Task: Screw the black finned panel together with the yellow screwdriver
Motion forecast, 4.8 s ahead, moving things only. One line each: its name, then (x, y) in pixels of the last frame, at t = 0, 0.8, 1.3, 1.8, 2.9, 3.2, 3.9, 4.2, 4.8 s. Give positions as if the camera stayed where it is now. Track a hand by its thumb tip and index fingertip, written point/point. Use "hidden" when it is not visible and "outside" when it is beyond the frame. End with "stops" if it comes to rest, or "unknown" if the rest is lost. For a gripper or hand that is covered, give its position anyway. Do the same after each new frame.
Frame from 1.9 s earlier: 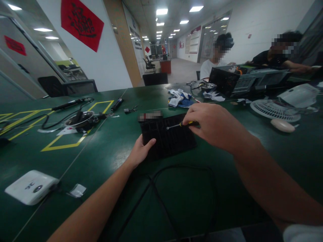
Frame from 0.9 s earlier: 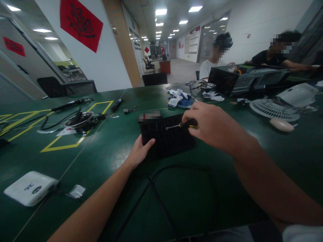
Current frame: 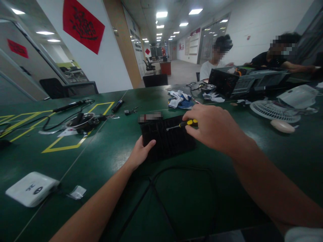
right hand: (188, 125)/(185, 122) (187, 127)/(186, 126) (193, 123)/(186, 123) (191, 122)/(182, 124) (189, 125)/(186, 123) (190, 121)/(188, 120) (186, 122)/(185, 123) (187, 125)/(183, 124) (187, 124)/(191, 126)

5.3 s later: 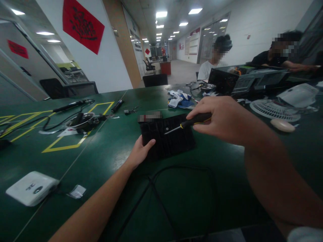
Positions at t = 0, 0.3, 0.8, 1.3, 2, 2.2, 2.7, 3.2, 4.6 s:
yellow and black screwdriver: (187, 124) (185, 121) (181, 121) (184, 121) (185, 127) (185, 133) (184, 124) (184, 124) (190, 119)
right hand: (194, 124)/(187, 121) (194, 120)/(184, 120) (190, 119)/(180, 124) (191, 122)/(184, 119) (190, 124)/(189, 126) (191, 133)/(190, 128) (190, 124)/(185, 123) (188, 126)/(185, 124) (197, 121)/(191, 118)

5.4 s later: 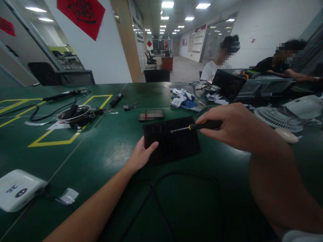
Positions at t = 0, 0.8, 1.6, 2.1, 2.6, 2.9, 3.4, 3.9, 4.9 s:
right hand: (203, 129)/(196, 128) (203, 129)/(196, 127) (201, 129)/(195, 128) (201, 129)/(200, 130) (206, 133)/(205, 127) (206, 129)/(204, 126) (203, 129)/(201, 127) (202, 129)/(199, 127) (200, 128)/(204, 130)

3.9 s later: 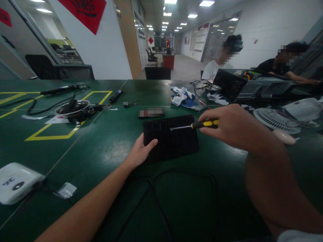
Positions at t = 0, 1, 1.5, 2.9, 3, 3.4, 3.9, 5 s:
right hand: (202, 127)/(198, 125) (200, 127)/(203, 129) (211, 127)/(204, 123) (202, 128)/(204, 128) (202, 127)/(206, 129) (212, 126)/(208, 122) (201, 126)/(199, 123) (200, 126)/(194, 124)

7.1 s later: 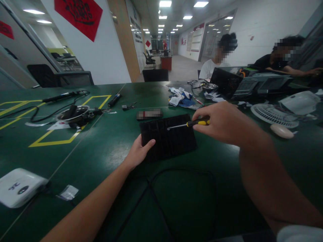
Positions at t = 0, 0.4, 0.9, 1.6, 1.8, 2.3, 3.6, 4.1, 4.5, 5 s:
yellow and black screwdriver: (190, 124) (190, 124) (189, 126) (192, 123) (191, 124) (189, 125) (194, 123) (195, 118) (191, 124) (190, 124)
right hand: (196, 124)/(194, 123) (194, 124)/(193, 124) (193, 123)/(197, 127) (197, 123)/(195, 121) (196, 124)/(194, 123) (194, 124)/(192, 123) (202, 130)/(200, 122) (200, 118)/(196, 119) (195, 123)/(195, 126) (194, 123)/(193, 125)

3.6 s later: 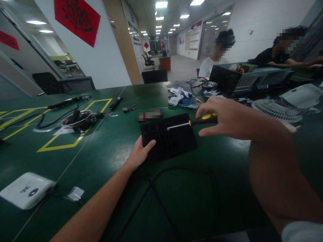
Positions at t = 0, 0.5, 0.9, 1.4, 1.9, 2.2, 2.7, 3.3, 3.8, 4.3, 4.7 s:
right hand: (200, 128)/(198, 121) (198, 118)/(194, 118) (194, 122)/(193, 125) (193, 123)/(191, 124) (193, 123)/(192, 124) (195, 127)/(190, 124) (191, 122)/(198, 128) (198, 122)/(195, 121) (195, 122)/(189, 121) (195, 123)/(189, 122) (192, 123)/(194, 126)

